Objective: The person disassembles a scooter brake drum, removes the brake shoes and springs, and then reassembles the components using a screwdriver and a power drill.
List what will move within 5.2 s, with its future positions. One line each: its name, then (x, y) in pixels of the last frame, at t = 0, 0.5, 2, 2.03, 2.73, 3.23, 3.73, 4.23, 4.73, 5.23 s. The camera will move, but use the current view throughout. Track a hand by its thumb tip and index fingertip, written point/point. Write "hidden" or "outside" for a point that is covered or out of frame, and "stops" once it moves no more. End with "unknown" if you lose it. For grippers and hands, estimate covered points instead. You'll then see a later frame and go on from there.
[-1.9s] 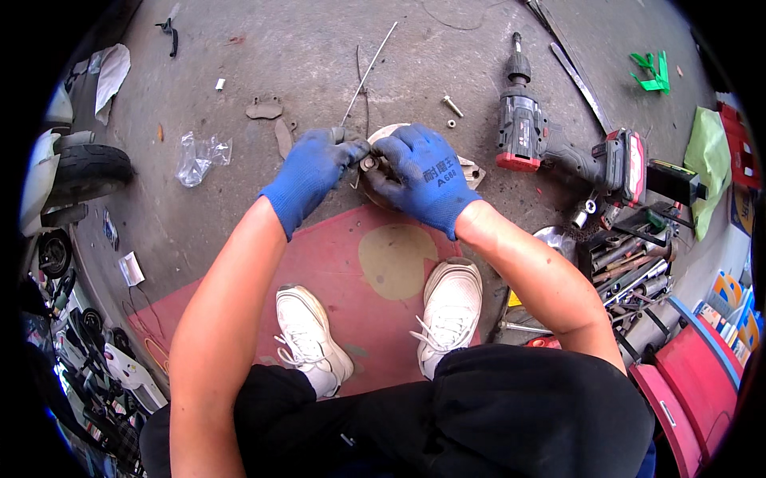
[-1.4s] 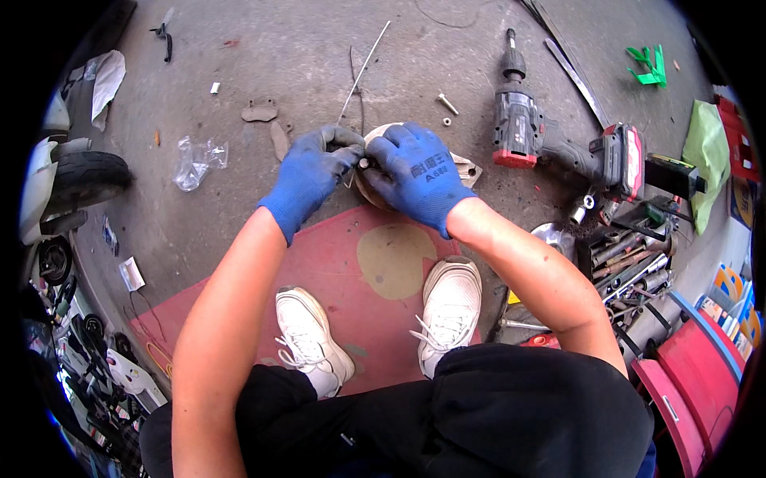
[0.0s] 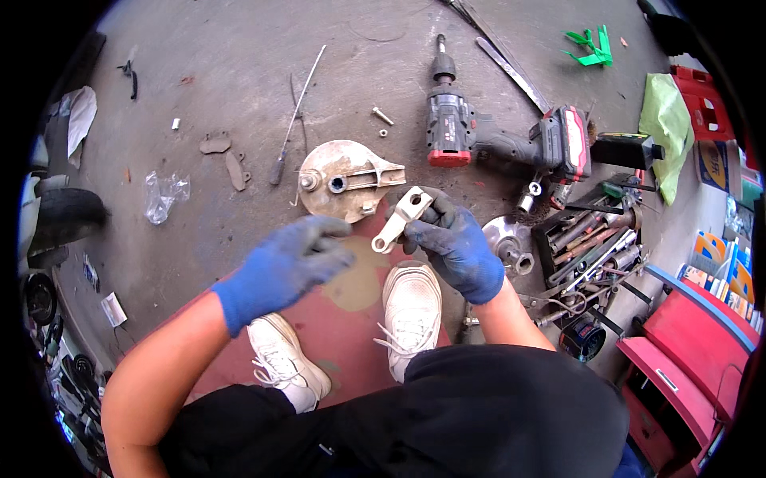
metal brake lever arm: (401, 220) (354, 229) (358, 230) (358, 230) (347, 246) (354, 237) (363, 234) (371, 239) (372, 240) (354, 224)
left hand: (343, 250)/(345, 233) (353, 272)/(351, 246) (365, 277)/(373, 267) (365, 277)/(373, 267) (356, 295)/(378, 289) (365, 288)/(372, 279) (357, 285)/(343, 285) (362, 293)/(352, 286) (370, 295)/(346, 289) (343, 281)/(329, 267)
right hand: (410, 229)/(403, 196) (365, 241)/(353, 219) (374, 240)/(358, 227) (374, 240)/(359, 227) (357, 267)/(357, 249) (371, 247)/(363, 244) (369, 271)/(343, 243) (383, 273)/(348, 243) (374, 282)/(346, 251) (350, 248)/(352, 235)

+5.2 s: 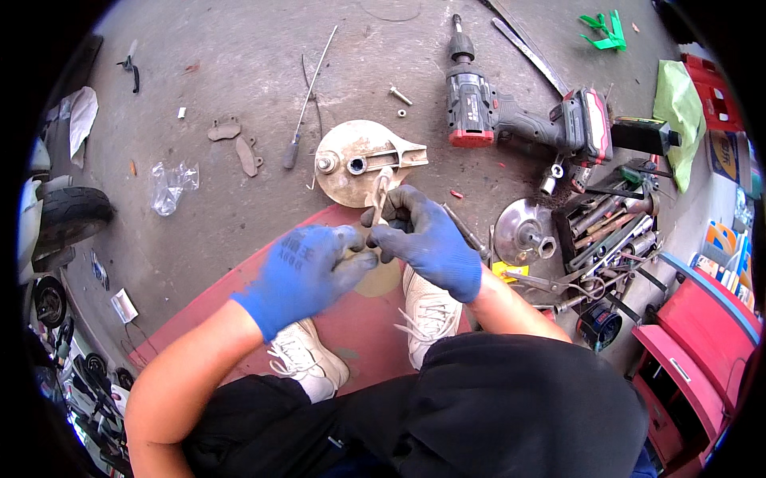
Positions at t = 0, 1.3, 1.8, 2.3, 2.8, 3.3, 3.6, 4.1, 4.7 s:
round drum brake plate: (361, 161) (361, 161) (361, 161) (361, 161) (361, 161) (361, 161) (361, 161) (366, 165) (318, 157)
metal brake lever arm: (378, 206) (327, 186) (325, 181) (321, 183) (320, 184) (321, 188) (320, 188) (322, 191) (281, 156)
left hand: (366, 266)/(350, 252) (321, 152)/(322, 158) (318, 153)/(316, 159) (320, 154)/(316, 143) (322, 153)/(321, 144) (332, 158)/(322, 154) (330, 154)/(319, 152) (332, 151)/(327, 149) (271, 147)/(293, 129)
right hand: (373, 231)/(374, 217) (325, 224)/(329, 205) (316, 210)/(326, 234) (313, 215)/(321, 237) (312, 215)/(318, 225) (314, 222)/(324, 213) (316, 220)/(322, 221) (362, 227)/(363, 241) (343, 202)/(332, 158)

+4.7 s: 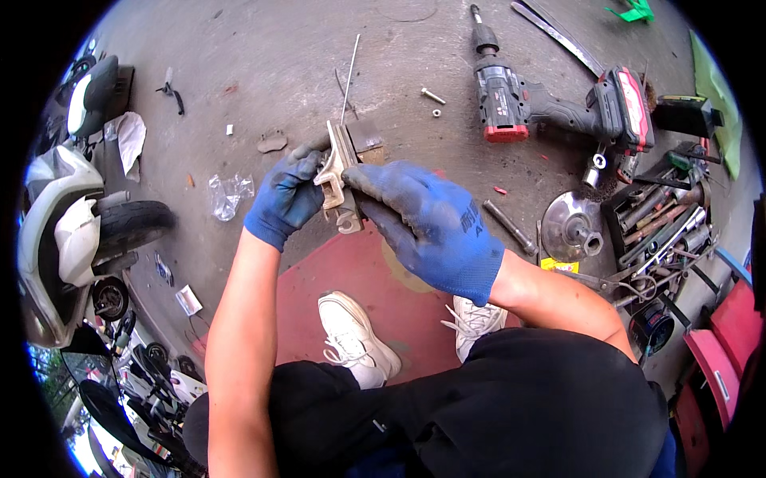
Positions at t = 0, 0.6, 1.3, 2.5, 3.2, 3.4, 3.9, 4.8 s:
round drum brake plate: (347, 171) (350, 178) (384, 158) stops
metal brake lever arm: (323, 167) (341, 178) (359, 190) (354, 187) stops
left hand: (311, 161)/(332, 141) (324, 162)/(342, 147) (351, 169)/(352, 162) (341, 161)/(347, 164) (355, 153)/(342, 168) (355, 151)/(344, 166) (361, 153)/(356, 162) (354, 149)/(348, 163)
right hand: (370, 211)/(352, 175) (374, 218)/(353, 181) (382, 222)/(390, 210) (360, 216)/(370, 220) (359, 215)/(368, 217) (356, 211)/(363, 206) (359, 195)/(365, 203) (351, 194)/(358, 208)

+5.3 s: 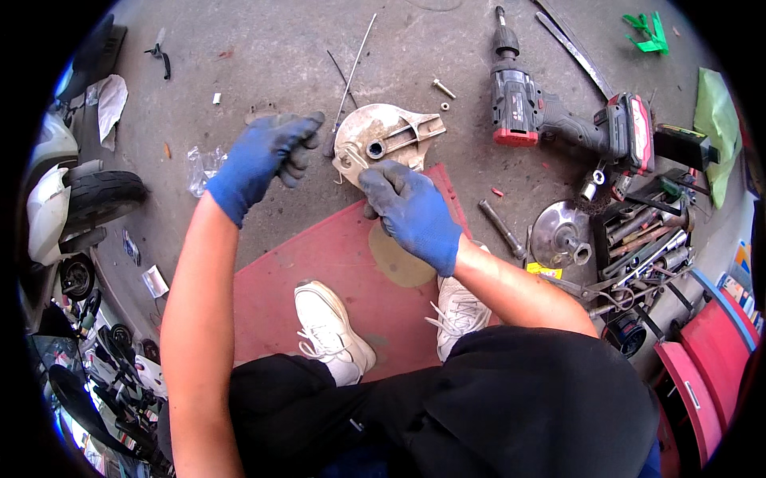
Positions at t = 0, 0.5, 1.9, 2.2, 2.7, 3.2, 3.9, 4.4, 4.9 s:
round drum brake plate: (383, 141) (383, 141) (383, 141) (383, 141) (383, 141) (383, 141) (386, 147) (364, 136) (372, 150)
metal brake lever arm: (353, 168) (338, 192) (347, 170) (350, 169) (349, 172) (346, 171) (351, 176) (323, 157) (335, 153)
left hand: (310, 123)/(315, 141) (316, 165)/(325, 148) (333, 147)/(339, 145) (337, 145)/(342, 145) (342, 146)/(341, 147) (344, 145)/(340, 149) (341, 143)/(338, 145) (308, 136)/(328, 123) (327, 142)/(357, 116)
right hand: (368, 177)/(366, 185) (351, 210)/(350, 213) (354, 189)/(358, 180) (355, 186)/(363, 180) (352, 188)/(366, 188) (352, 190)/(361, 198) (408, 196)/(413, 199) (411, 186)/(405, 146) (404, 221)/(397, 186)

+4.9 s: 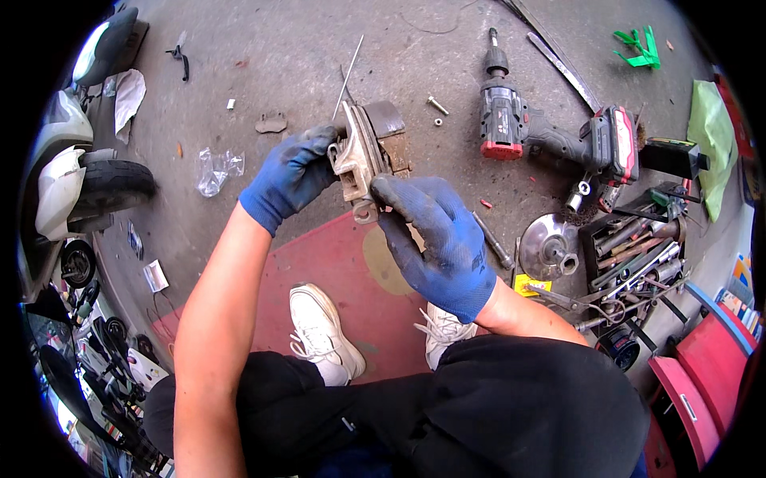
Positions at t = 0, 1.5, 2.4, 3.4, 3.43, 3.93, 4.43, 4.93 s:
metal brake lever arm: (334, 159) (334, 193) (340, 193) (337, 192) (337, 192) (337, 192) (337, 192) hidden
red and black cordless impact driver: (548, 140) (548, 140) (548, 140) (548, 132) (547, 131) (541, 228) (669, 297) (627, 194)
drill chuck adapter: (496, 57) (496, 57) (496, 57) (496, 57) (497, 56) (495, 132) (547, 180) (547, 180)
long steel socket: (493, 241) (493, 241) (493, 241) (493, 241) (493, 241) (493, 241) (493, 241) (423, 205)
left hand: (327, 148)/(356, 127) (305, 163)/(315, 167) (343, 158)/(332, 160) (406, 114)/(406, 120) (410, 111)/(409, 119) (522, 101)/(517, 124) (539, 218)/(515, 211) (408, 203)/(421, 178)
right hand: (391, 220)/(383, 183) (440, 116)/(441, 103) (443, 140)/(442, 117) (534, 148)/(537, 115) (536, 147)/(538, 117) (548, 252)/(552, 190) (639, 308)/(655, 279) (608, 217)/(612, 181)

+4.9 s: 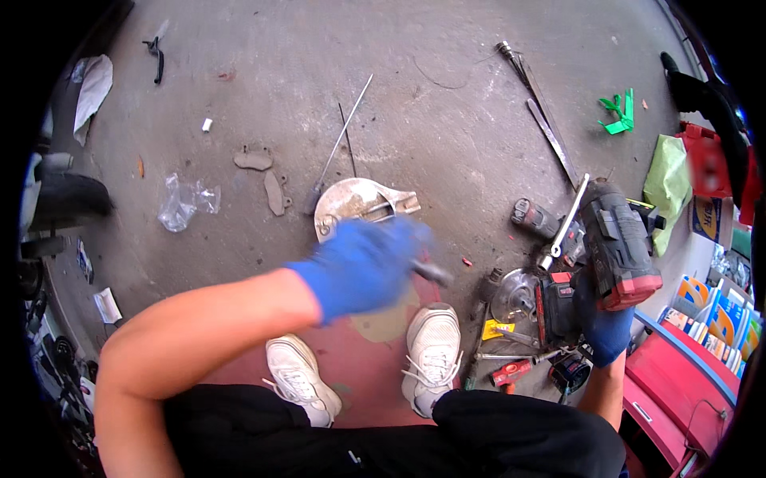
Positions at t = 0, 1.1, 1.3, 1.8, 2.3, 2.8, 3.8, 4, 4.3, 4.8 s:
right hand: (581, 283)/(589, 256) (694, 399)/(678, 380) unknown

